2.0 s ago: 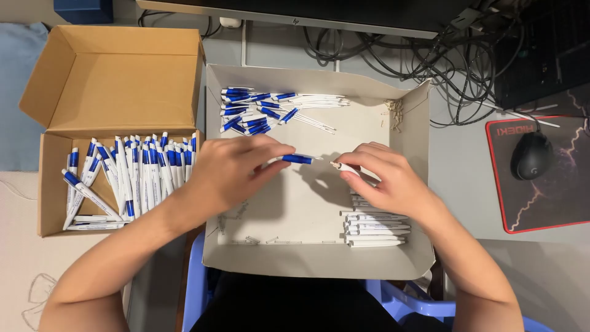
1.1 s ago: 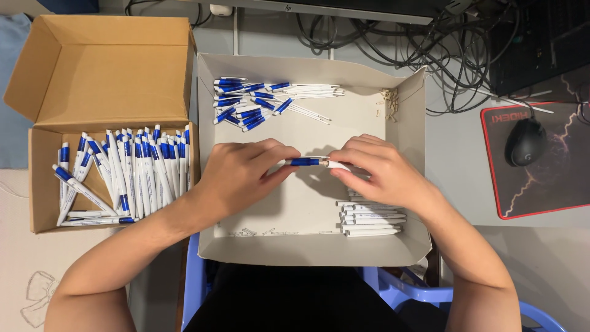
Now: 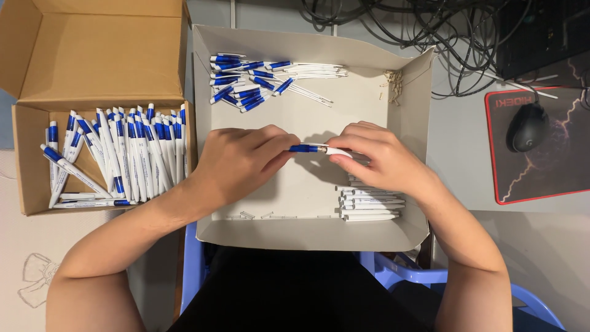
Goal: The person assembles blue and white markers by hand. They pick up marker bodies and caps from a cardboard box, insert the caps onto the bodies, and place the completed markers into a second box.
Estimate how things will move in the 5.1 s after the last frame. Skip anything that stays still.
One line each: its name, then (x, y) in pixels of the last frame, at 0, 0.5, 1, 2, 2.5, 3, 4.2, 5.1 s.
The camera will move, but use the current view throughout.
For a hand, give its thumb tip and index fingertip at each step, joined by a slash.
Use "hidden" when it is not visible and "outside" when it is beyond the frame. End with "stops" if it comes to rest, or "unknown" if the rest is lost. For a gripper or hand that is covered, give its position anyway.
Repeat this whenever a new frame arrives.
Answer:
blue pen cap with white clip: (301, 148) (301, 149) (303, 150) (306, 158) (305, 161) (305, 167) hidden hidden
white pen barrel: (347, 154) (345, 155) (344, 155) (342, 159) (336, 160) (336, 167) (330, 185) (321, 189)
left hand: (286, 146)/(292, 144) (285, 148)/(293, 143) (287, 148)/(295, 145) (290, 155)/(295, 158) (300, 164)/(301, 162) (305, 173)/(301, 166) (293, 182)/(294, 184) (296, 197)/(287, 195)
right hand: (333, 154)/(322, 148) (332, 154)/(321, 149) (331, 155)/(320, 150) (327, 166)/(321, 147) (323, 164)/(315, 150) (328, 172)/(319, 161) (347, 188)/(335, 182) (342, 188)/(334, 183)

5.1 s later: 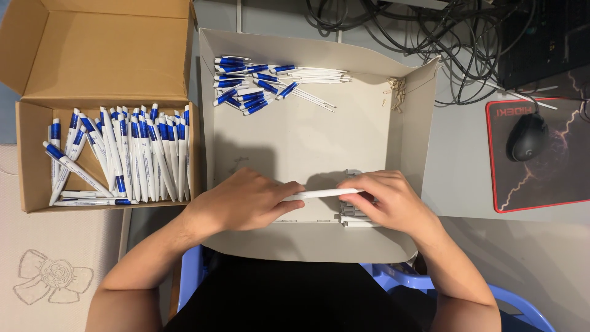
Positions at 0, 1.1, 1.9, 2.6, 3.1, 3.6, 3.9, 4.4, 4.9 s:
white pen barrel: (323, 194) (318, 200) stops
right hand: (344, 194)/(336, 188) (342, 202)/(352, 213) (341, 202)/(353, 213) (340, 205)/(357, 216) (341, 201)/(339, 205) (339, 201)/(328, 197) (338, 206)/(355, 215) (338, 204)/(335, 208) (339, 202)/(330, 202)

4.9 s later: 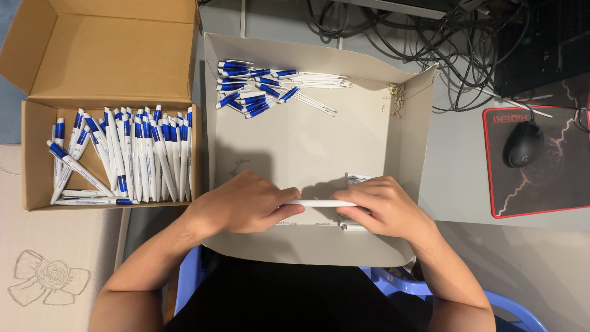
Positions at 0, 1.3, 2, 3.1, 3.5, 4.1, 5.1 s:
blue pen cap with white clip: hidden (287, 188) (219, 147) (159, 122) hidden hidden hidden
white pen barrel: (321, 203) (327, 193) (252, 186) (166, 164) hidden hidden hidden
left hand: (294, 206)/(293, 204) (299, 197)/(307, 182) (228, 161)/(221, 133) (159, 131)/(149, 116) (225, 137)/(219, 135) (245, 155)/(238, 162) (257, 157)/(250, 159)
right hand: (339, 204)/(330, 204) (346, 195)/(351, 205) (364, 192)/(355, 186) (367, 186)/(376, 178) (373, 178)/(383, 182) (373, 187)/(371, 177) (338, 115)/(338, 109)

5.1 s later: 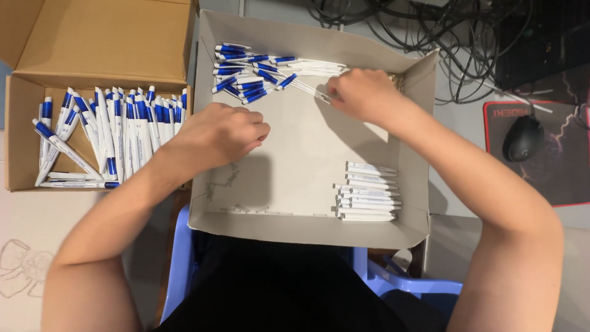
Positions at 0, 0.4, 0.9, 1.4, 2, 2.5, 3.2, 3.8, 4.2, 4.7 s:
thin white ink refill: (311, 90) (315, 92) (343, 89) (358, 127) (333, 140) (322, 146) (300, 147) (283, 142) (285, 136) (302, 143)
small metal spring: hidden hidden (279, 128) (294, 145) (293, 150) (290, 152) hidden hidden (303, 135) (310, 143)
white pen barrel: (371, 166) (371, 166) (371, 166) (371, 166) (371, 166) (371, 166) (371, 166) (371, 166) (364, 171) (348, 155)
left hand: (253, 141)/(246, 142) (267, 134)/(250, 138) (270, 120)/(268, 130) (282, 151)/(285, 142) (284, 156)/(291, 150) (286, 154)/(290, 153) (291, 149)/(298, 146) (289, 141)/(293, 137) (288, 136)/(298, 135) (294, 147)/(298, 140)
right hand: (337, 102)/(337, 97) (337, 104)/(343, 103) (354, 104)/(363, 105) (315, 139)/(310, 140) (306, 142)/(294, 143) (322, 143)/(312, 143) (314, 148)/(325, 161) (359, 155)/(360, 151) (361, 161)/(361, 157) (338, 155)/(336, 146)

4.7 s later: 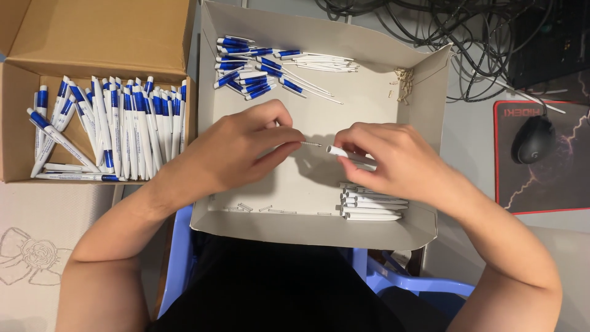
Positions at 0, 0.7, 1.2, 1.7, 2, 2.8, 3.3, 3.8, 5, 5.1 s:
white pen barrel: (352, 157) (309, 148) (313, 147) (314, 150) (315, 151) (313, 148) (322, 152) hidden hidden hidden
blue pen cap with white clip: hidden hidden hidden hidden hidden (293, 136) (313, 165) stops
left hand: (297, 148)/(301, 140) (298, 166)/(322, 138) (251, 110)/(244, 103) (243, 113)/(236, 106) (246, 100)/(241, 100) (283, 142)/(294, 135) (307, 165)/(307, 162) (306, 167)/(310, 165) (307, 163)/(313, 159) (307, 162)/(313, 158)
right hand: (342, 157)/(340, 147) (317, 152)/(306, 138) (318, 153)/(315, 144) (319, 154)/(318, 149) (318, 156)/(316, 149) (316, 153)/(316, 152) (318, 161)/(320, 161) (388, 101)/(391, 95) (400, 91)/(401, 92) (381, 94)/(379, 89)

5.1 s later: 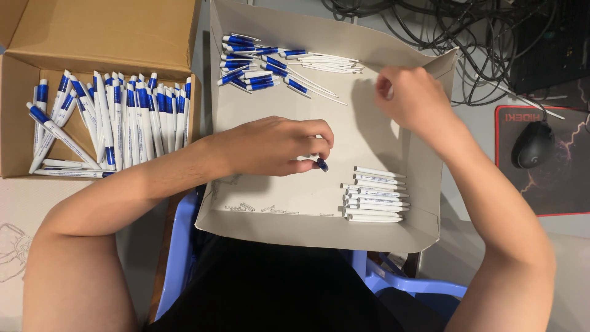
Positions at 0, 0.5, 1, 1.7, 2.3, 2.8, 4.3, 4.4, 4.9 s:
white pen barrel: hidden hidden hidden hidden (314, 154) (322, 135) (315, 142) (315, 142) (316, 168)
blue pen cap with white clip: (321, 163) (322, 165) (321, 163) (322, 157) (367, 129) (363, 131) (330, 145) (330, 145) (338, 172)
left hand: (313, 162)/(320, 158) (311, 165)/(315, 153) (311, 163)/(318, 156) (312, 157)/(316, 151) (318, 163)/(318, 156) (324, 139)/(326, 136) (319, 151)/(322, 139) (321, 149)/(324, 140) (316, 181)/(322, 166)
right hand: (386, 95)/(384, 90) (334, 152)/(324, 162) (329, 161)/(323, 168) (327, 160)/(321, 157) (365, 129)/(348, 123) (358, 134)/(353, 124) (333, 154)/(335, 153) (330, 154)/(334, 152) (349, 179)/(343, 175)

